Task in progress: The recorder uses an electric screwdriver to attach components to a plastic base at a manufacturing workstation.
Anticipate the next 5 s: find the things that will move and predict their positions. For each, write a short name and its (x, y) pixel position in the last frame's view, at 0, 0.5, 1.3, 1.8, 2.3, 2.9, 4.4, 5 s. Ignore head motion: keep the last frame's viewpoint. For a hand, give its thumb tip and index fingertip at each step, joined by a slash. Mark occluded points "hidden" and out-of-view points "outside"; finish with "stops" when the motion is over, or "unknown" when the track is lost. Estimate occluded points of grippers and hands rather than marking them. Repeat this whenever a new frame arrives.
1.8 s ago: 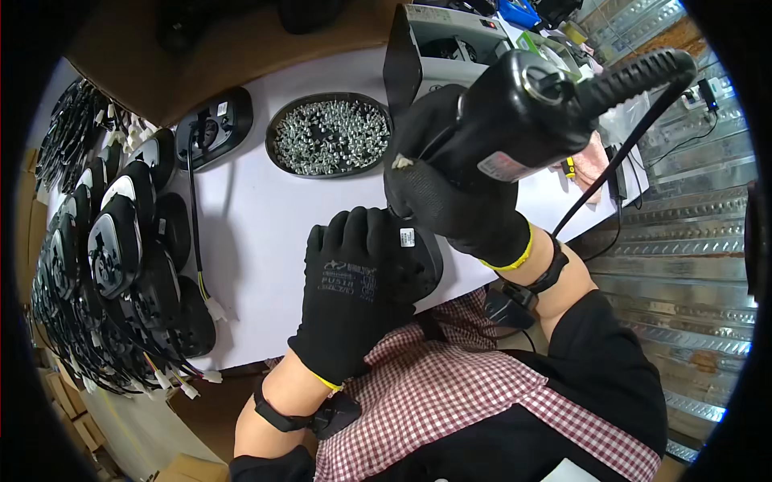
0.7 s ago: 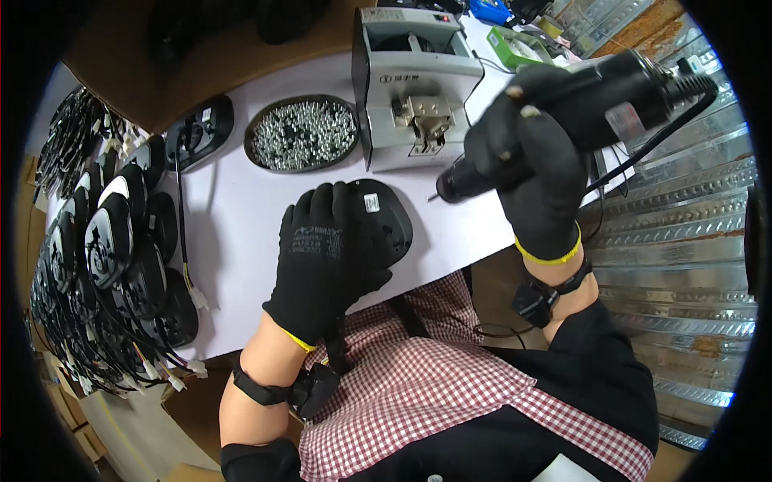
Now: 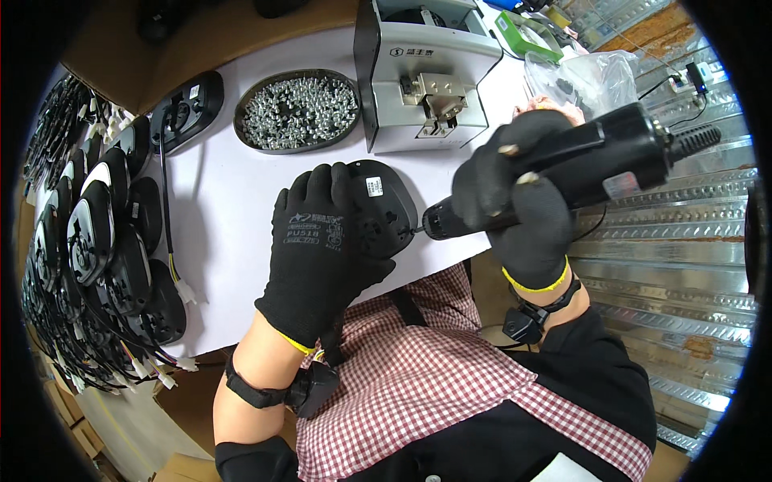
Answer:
black electric screwdriver: (557, 169) (613, 211) (603, 206) (567, 185) (541, 192) (588, 144) (600, 89) (529, 97)
black plastic base with cable: (359, 210) (353, 213) (355, 212) (358, 213) (359, 212) (378, 234) (385, 232) (381, 228)
left hand: (381, 254)/(359, 178) (411, 247)/(401, 233) (408, 267)/(410, 215) (372, 267)/(347, 175) (372, 262)/(349, 172) (390, 282)/(382, 192) (396, 257)/(391, 196) (409, 275)/(425, 225)
right hand: (515, 176)/(503, 140) (674, 227)/(654, 156) (659, 212)/(634, 152) (502, 192)/(498, 152) (422, 252)/(428, 191) (579, 136)/(537, 93) (622, 56)/(603, 18) (468, 85)/(448, 48)

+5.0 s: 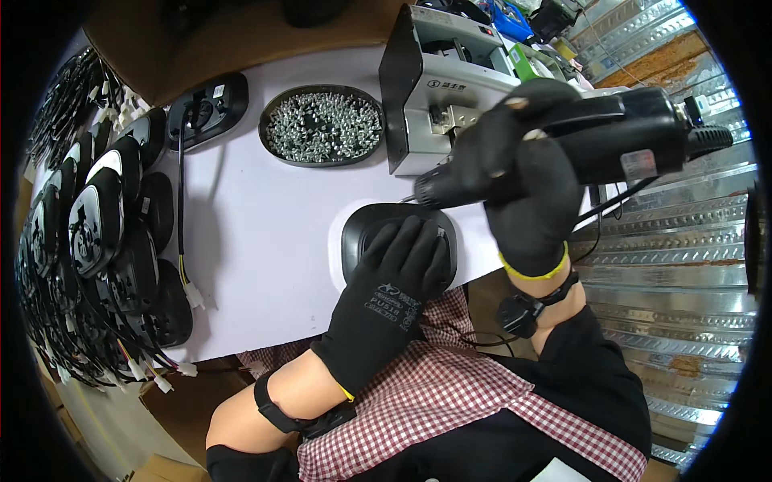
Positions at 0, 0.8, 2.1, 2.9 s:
black electric screwdriver: (561, 147) (480, 139) (575, 146) (579, 144)
black plastic base with cable: (398, 247) (392, 244) (395, 224) (406, 232)
left hand: (421, 293)/(441, 246) (424, 291)/(440, 248) (447, 274)/(451, 211) (62, 332)/(41, 320)
right hand: (515, 133)/(496, 93) (376, 187)/(372, 147) (573, 129)/(569, 105) (578, 129)/(573, 113)

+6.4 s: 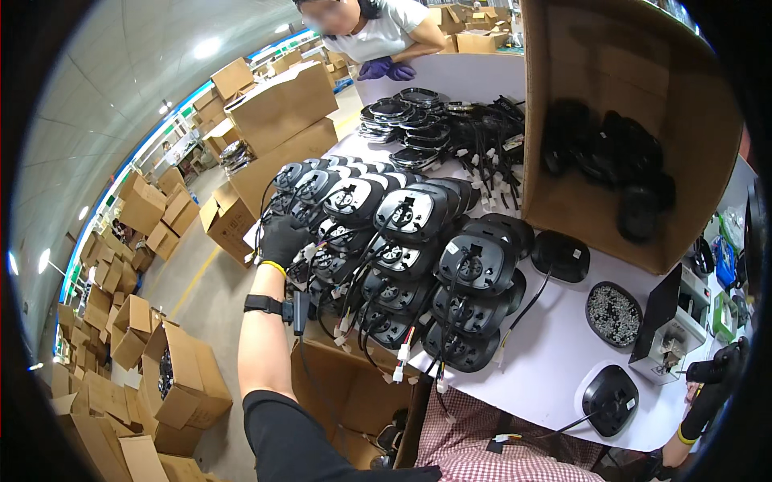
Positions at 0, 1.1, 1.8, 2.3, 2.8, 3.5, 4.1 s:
black electric screwdriver: (721, 366) hidden hidden (717, 377) hidden (719, 355) (670, 382)
left hand: (305, 231)/(300, 226) (598, 450)/(640, 408) (603, 439)/(633, 405) (623, 436)/(650, 404) (606, 437)/(632, 405) (610, 438)/(636, 407) (630, 424)/(637, 414)

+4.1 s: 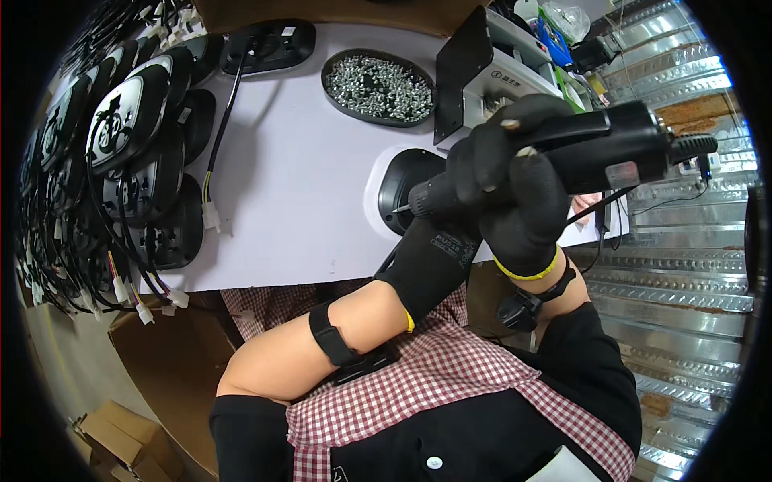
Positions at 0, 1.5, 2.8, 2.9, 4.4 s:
black electric screwdriver: (549, 160) (620, 183) (637, 209) (639, 209) (571, 146)
black plastic base with cable: (425, 195) (467, 196) (467, 196) (467, 196) (432, 199)
left hand: (485, 231)/(490, 216) (354, 81)/(350, 77) (425, 169)/(437, 182) (427, 173)/(439, 187) (421, 229)/(423, 209)
right hand: (528, 151)/(506, 109) (646, 179)/(638, 159) (679, 229)/(676, 184) (679, 231)/(677, 185) (584, 143)/(563, 109)

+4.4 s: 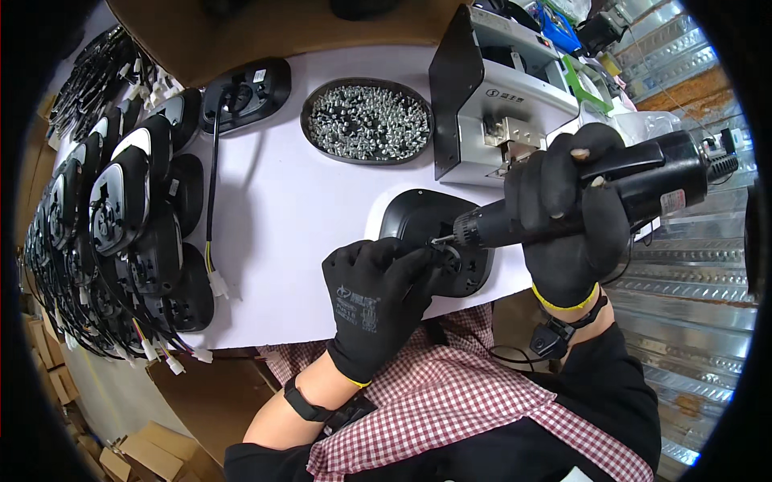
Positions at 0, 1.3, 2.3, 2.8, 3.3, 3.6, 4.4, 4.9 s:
black electric screwdriver: (585, 195) (655, 267) (641, 265) (634, 219) (657, 273) (644, 277) (600, 217) (589, 200)
black plastic base with cable: (434, 242) (448, 247) (453, 262) (202, 427) hidden hidden hidden hidden
left hand: (426, 274)/(424, 257) (410, 297)/(389, 262) (432, 294)/(468, 223) (223, 453)/(189, 395) (257, 357)/(248, 346) (240, 311)/(237, 304) (72, 267)/(59, 211) (144, 254)/(135, 145)
right hand: (602, 192)/(573, 140) (693, 274)/(689, 225) (658, 265)/(659, 226) (670, 211)/(666, 169) (683, 271)/(687, 212) (666, 258)/(670, 210) (621, 219)/(603, 180) (608, 186)/(600, 154)

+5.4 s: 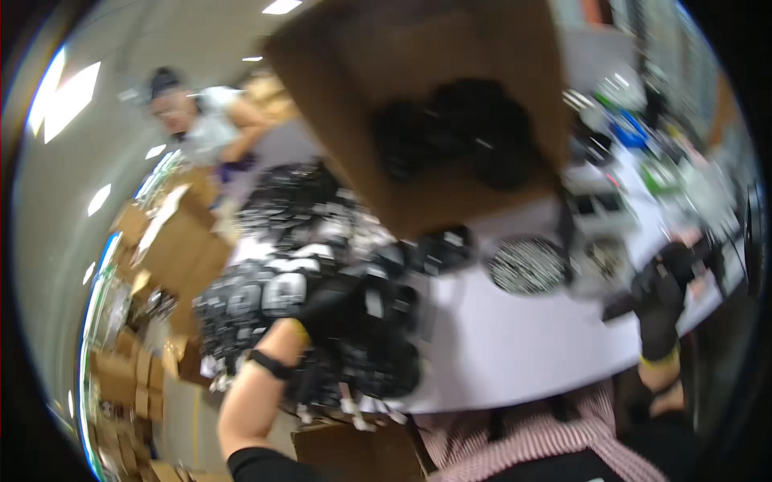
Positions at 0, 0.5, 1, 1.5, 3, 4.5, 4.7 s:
black electric screwdriver: (657, 284) (676, 229) (646, 216) (616, 239) (657, 267) (661, 229) (654, 236)
black plastic base with cable: (359, 301) (526, 340) (553, 329) stops
left hand: (388, 331)/(390, 277) (520, 373)/(531, 304) (558, 364)/(554, 300) (561, 363)/(548, 301) (562, 361)/(549, 298) (564, 359)/(578, 321) (566, 362)/(579, 322)
right hand: (655, 267)/(653, 243) (673, 213)/(666, 200) (619, 223)/(616, 203) (586, 247)/(582, 232) (648, 256)/(639, 238) (628, 237)/(637, 213) (640, 231)/(634, 215)

